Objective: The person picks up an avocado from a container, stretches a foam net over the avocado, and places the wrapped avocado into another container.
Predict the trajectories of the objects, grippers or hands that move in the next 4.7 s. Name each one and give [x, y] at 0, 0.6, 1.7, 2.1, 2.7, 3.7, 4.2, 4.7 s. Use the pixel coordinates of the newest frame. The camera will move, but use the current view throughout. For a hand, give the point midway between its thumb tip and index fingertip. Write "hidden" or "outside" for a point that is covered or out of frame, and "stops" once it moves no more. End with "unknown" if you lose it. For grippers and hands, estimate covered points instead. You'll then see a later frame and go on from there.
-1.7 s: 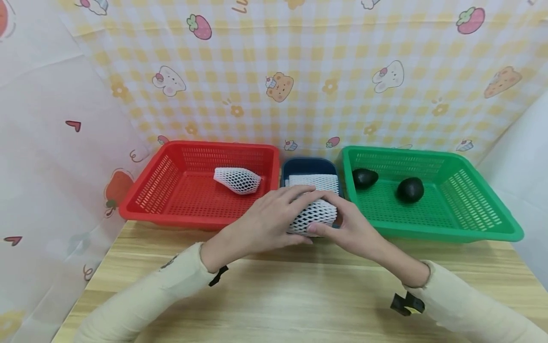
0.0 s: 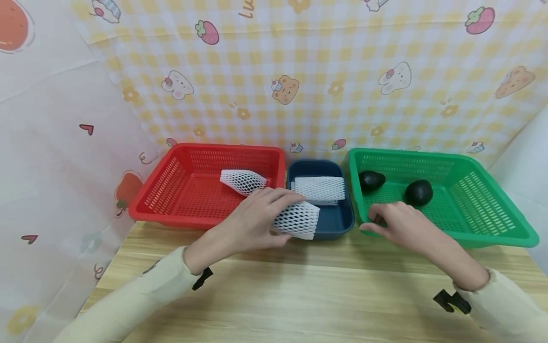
avocado in white foam net: [294, 219] [269, 206] [241, 196] [241, 206] [243, 205] [245, 210] stops
left hand: [295, 222] [271, 210] [244, 198] [244, 209] [247, 207] [254, 208] [265, 206] [289, 213]

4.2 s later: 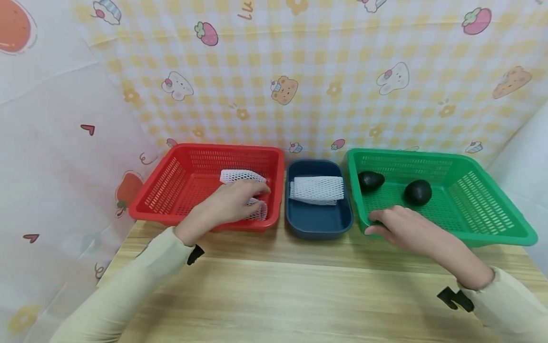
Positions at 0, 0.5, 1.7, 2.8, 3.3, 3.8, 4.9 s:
left hand: [264, 204] [288, 211] [308, 238] stops
right hand: [372, 235] [371, 234] [373, 234] [381, 230] [408, 205] [428, 185] [425, 183]

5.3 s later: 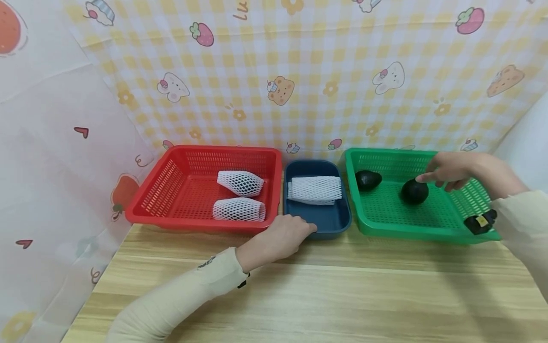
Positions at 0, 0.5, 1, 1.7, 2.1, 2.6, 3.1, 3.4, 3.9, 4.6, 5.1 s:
dark avocado: [414, 191] [414, 191] [414, 191] [414, 191] [414, 191] [414, 189] [422, 184] [425, 180] [422, 175] [417, 169] [415, 166]
right hand: [419, 179] [418, 178] [419, 173] [414, 178] [411, 182] [411, 182] [418, 181] [420, 181] [418, 176] [416, 171] [413, 165]

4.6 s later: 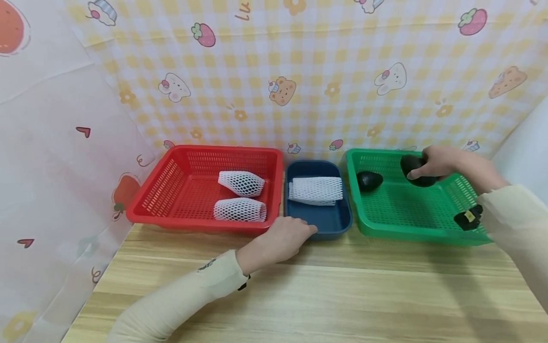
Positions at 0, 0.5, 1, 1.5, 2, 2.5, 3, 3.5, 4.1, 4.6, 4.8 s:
dark avocado: [419, 171] [417, 167] [406, 166] [391, 169] [375, 181] [362, 199] [347, 216] [338, 245] [330, 263] [324, 271] [324, 271]
right hand: [417, 172] [415, 166] [403, 168] [387, 173] [371, 186] [356, 205] [343, 220] [334, 249] [327, 266] [321, 275] [321, 275]

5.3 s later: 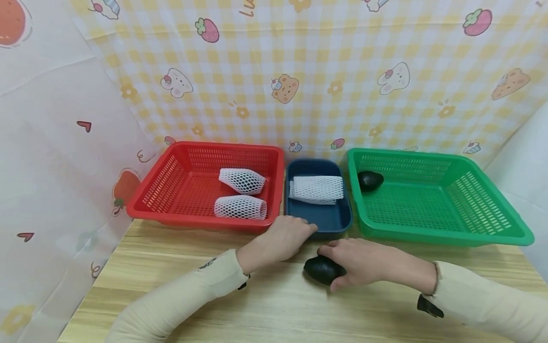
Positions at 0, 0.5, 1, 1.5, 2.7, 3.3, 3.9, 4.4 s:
white foam net: [319, 188] [319, 188] [319, 188] [319, 188] [321, 189] [322, 188] [331, 190] [338, 194]
left hand: [305, 241] [307, 240] [317, 215] [328, 199] [333, 185] [328, 187] [336, 189] [339, 190]
right hand: [323, 275] [322, 276] [322, 275] [322, 276] [322, 276] [322, 277] [321, 272] [328, 258]

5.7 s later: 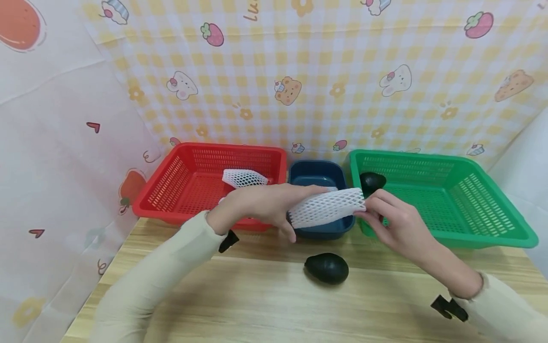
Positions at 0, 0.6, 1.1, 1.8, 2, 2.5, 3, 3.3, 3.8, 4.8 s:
dark avocado: [326, 269] [326, 269] [326, 269] [326, 269] [326, 269] [327, 268] [331, 266] [336, 262] [356, 241] [344, 217]
white foam net: [327, 207] [318, 214] [307, 225] [297, 217] [295, 214] stops
left hand: [313, 213] [287, 205] [277, 196] [272, 202] stops
right hand: [357, 218] [351, 231] [335, 267] [333, 261] [330, 267] [325, 271] [329, 269] [335, 265] [354, 245] [342, 217]

